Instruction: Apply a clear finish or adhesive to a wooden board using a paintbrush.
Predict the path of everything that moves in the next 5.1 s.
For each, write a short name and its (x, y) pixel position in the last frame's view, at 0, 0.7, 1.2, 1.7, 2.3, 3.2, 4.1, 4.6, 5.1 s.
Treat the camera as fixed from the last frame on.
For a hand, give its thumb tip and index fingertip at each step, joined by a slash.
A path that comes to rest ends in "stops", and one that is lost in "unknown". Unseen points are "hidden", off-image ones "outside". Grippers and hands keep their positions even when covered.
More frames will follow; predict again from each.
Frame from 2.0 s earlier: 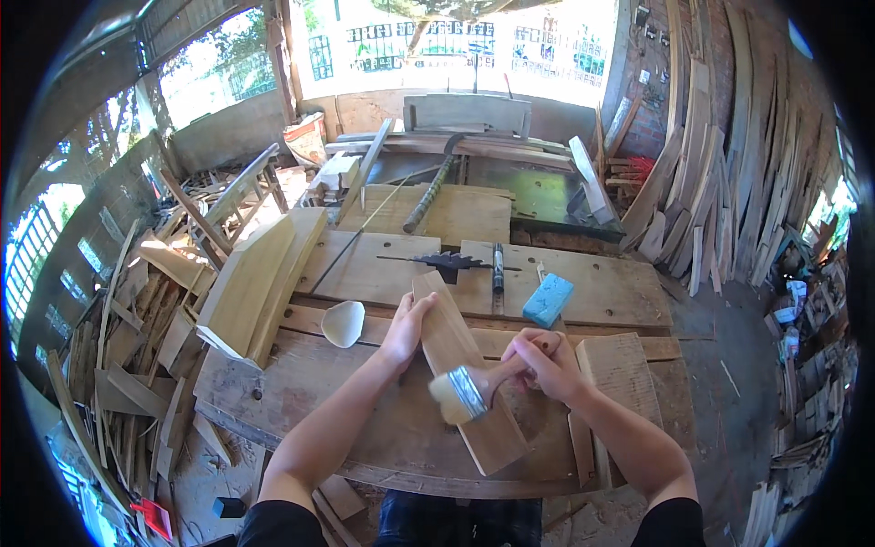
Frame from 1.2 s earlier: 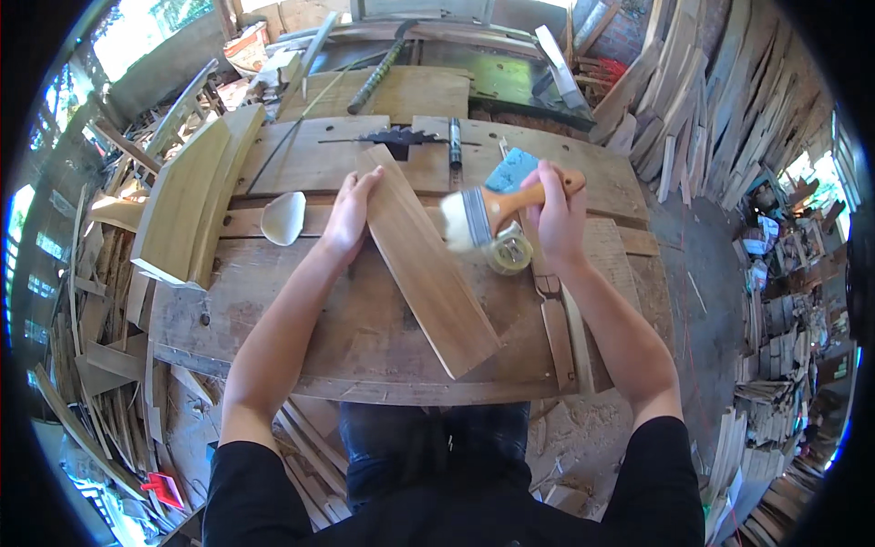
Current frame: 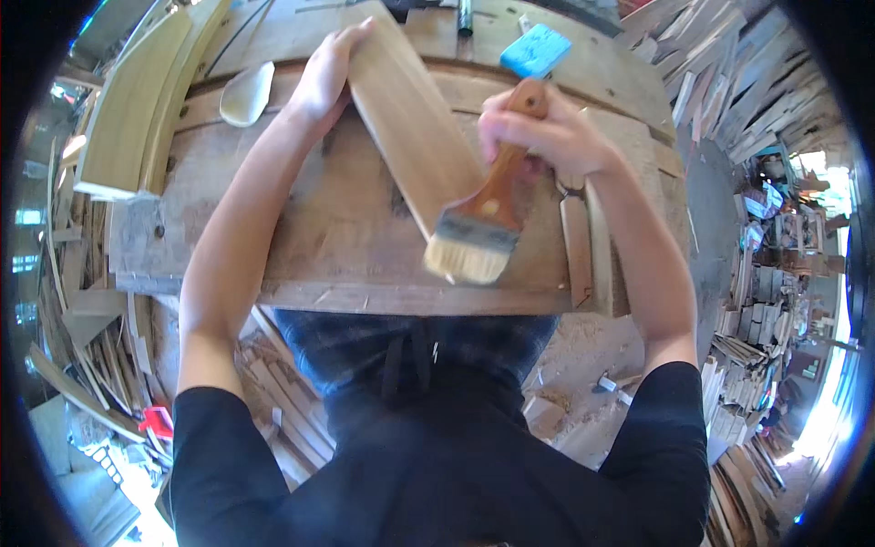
tapered wooden board: (421, 141) (423, 155) (433, 173) (437, 168) (413, 149) (396, 199) (389, 135) (395, 131) (363, 132)
wooden-handled paintbrush: (496, 191) (503, 184) (464, 126) (481, 95) (502, 49) (504, 64) (499, 95) (505, 76) (481, 108)
left hand: (363, 25)/(377, 37) (360, 20)/(388, 31) (361, 20)/(396, 33) (369, 17)/(398, 32) (341, 7)/(391, 16) (388, 38)/(431, 61) (290, 8)/(348, 4) (282, 15)/(338, 13) (252, 23)/(330, 23)
right hand: (485, 119)/(497, 153) (498, 116)/(496, 126) (502, 80)/(491, 94) (522, 57)/(512, 82) (562, 25)/(530, 38) (570, 61)/(541, 57) (553, 78)/(526, 88) (559, 49)/(536, 70) (540, 52)/(526, 81)

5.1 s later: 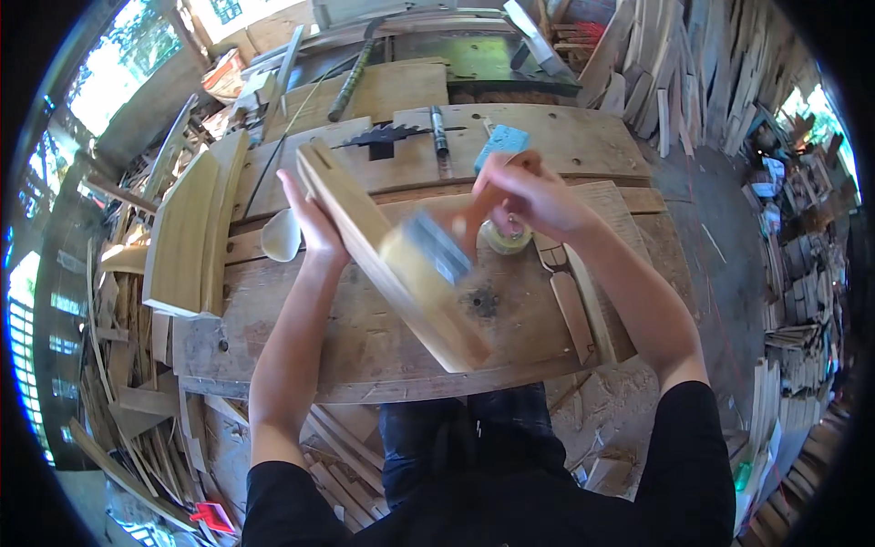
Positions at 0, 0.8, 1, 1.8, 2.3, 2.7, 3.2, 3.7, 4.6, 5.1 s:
tapered wooden board: (383, 256) (369, 239) (369, 234) (386, 259) (385, 263) (378, 251) (387, 258) (387, 249) (394, 250) (396, 251)
wooden-handled paintbrush: (462, 226) (491, 243) (495, 203) (472, 218) (468, 223) (438, 260) (452, 203) (439, 253) (435, 291) (456, 283)
left hand: (277, 174)/(338, 166) (262, 171)/(289, 154) (253, 171)/(280, 150) (275, 173)/(325, 161) (288, 174)/(328, 154) (287, 171)/(335, 151) stops
right hand: (495, 166)/(490, 193) (491, 165)/(498, 199) (504, 146)/(503, 178) (483, 180)/(480, 193) (482, 189)/(473, 200) (459, 220)/(453, 231) (479, 181)/(471, 186) (466, 218)/(458, 228) (461, 277)/(452, 270) (469, 266)/(461, 270)

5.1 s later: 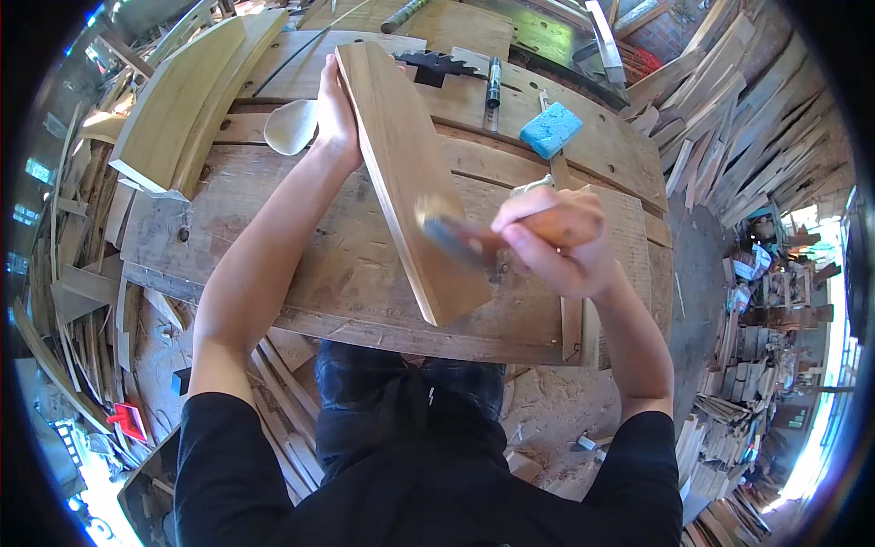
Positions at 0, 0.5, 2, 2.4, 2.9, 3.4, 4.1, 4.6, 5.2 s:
tapered wooden board: (407, 183) (403, 186) (423, 203) (451, 249) (437, 230) (403, 188) (454, 256) (433, 235) (394, 186)
wooden-handled paintbrush: (495, 237) (508, 216) (479, 156) (506, 119) (509, 164) (506, 235) (547, 149) (482, 238) (471, 247)
left hand: (330, 58)/(386, 53) (329, 62)/(388, 58) (354, 68)/(416, 77) (406, 109)/(441, 115) (381, 82)/(439, 97) (330, 61)/(385, 65) (421, 111)/(468, 131) (385, 81)/(441, 101) (337, 62)/(388, 71)
right hand: (516, 224)/(505, 225) (541, 176)/(530, 192) (510, 173)/(501, 147) (527, 153)/(531, 122) (525, 179)/(531, 161) (505, 209)/(504, 215) (559, 147)/(557, 146) (475, 263)/(485, 239) (481, 220)/(476, 225)

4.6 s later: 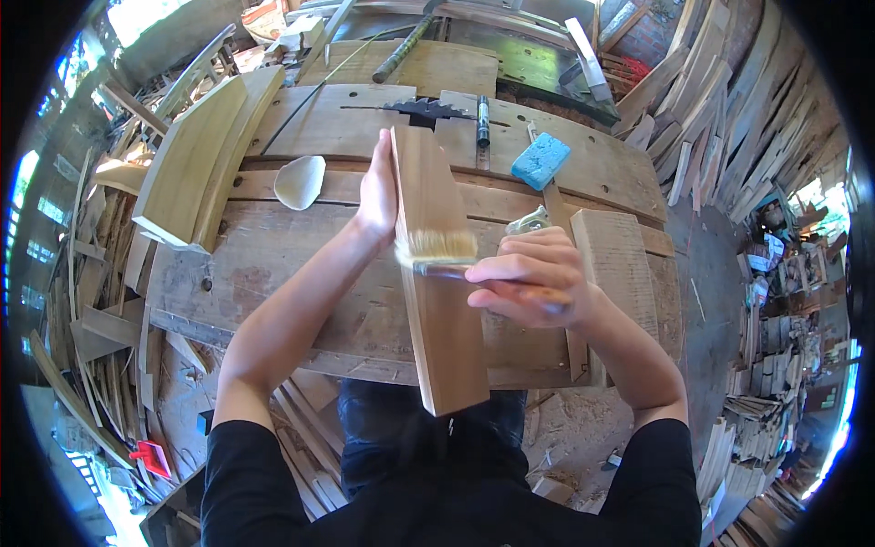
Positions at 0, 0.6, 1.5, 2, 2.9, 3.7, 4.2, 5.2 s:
tapered wooden board: (439, 273) (400, 229) (433, 273) (425, 270) (407, 285) (395, 240) stops
wooden-handled paintbrush: (476, 275) (469, 283) (481, 183) (493, 192) (476, 190) (491, 292) (477, 180) (470, 194)
left hand: (381, 132)/(435, 146) (336, 116)/(384, 121) (389, 141)/(439, 158) (391, 119)/(435, 145) (389, 118)/(436, 141) (314, 102)/(364, 116) stops
right hand: (473, 298)/(478, 276) (476, 258)/(473, 263) (495, 206)/(488, 180) (514, 199)/(499, 182) (489, 222)/(484, 190) (497, 254)/(486, 274) (506, 211)/(492, 192) (504, 213)/(488, 202)

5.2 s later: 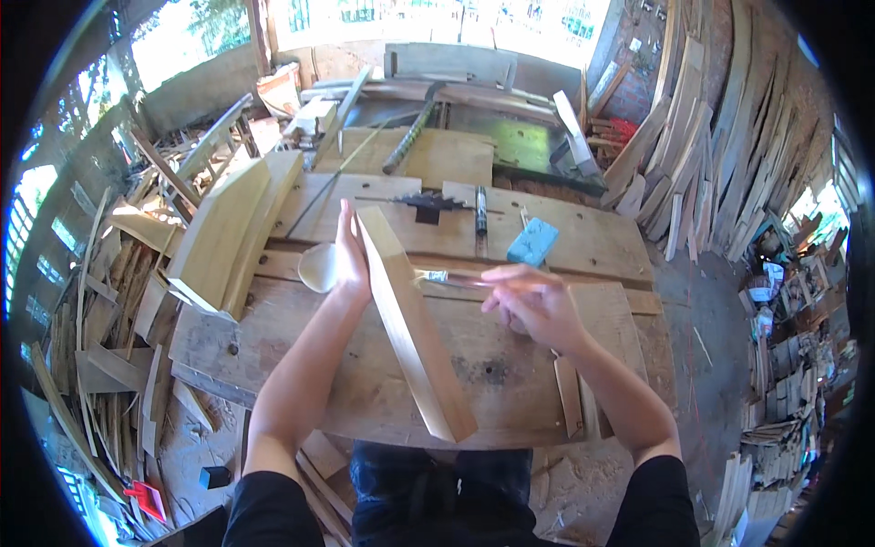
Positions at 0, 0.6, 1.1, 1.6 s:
wooden-handled paintbrush: (469, 282) (484, 377) (468, 298) (453, 311)
left hand: (340, 199)/(381, 210) (335, 206)/(385, 219) (340, 206)/(389, 214) (377, 207)/(394, 222)
right hand: (498, 296)/(484, 287) (497, 348)/(484, 361) (492, 303)/(470, 295) (470, 400)/(452, 324)

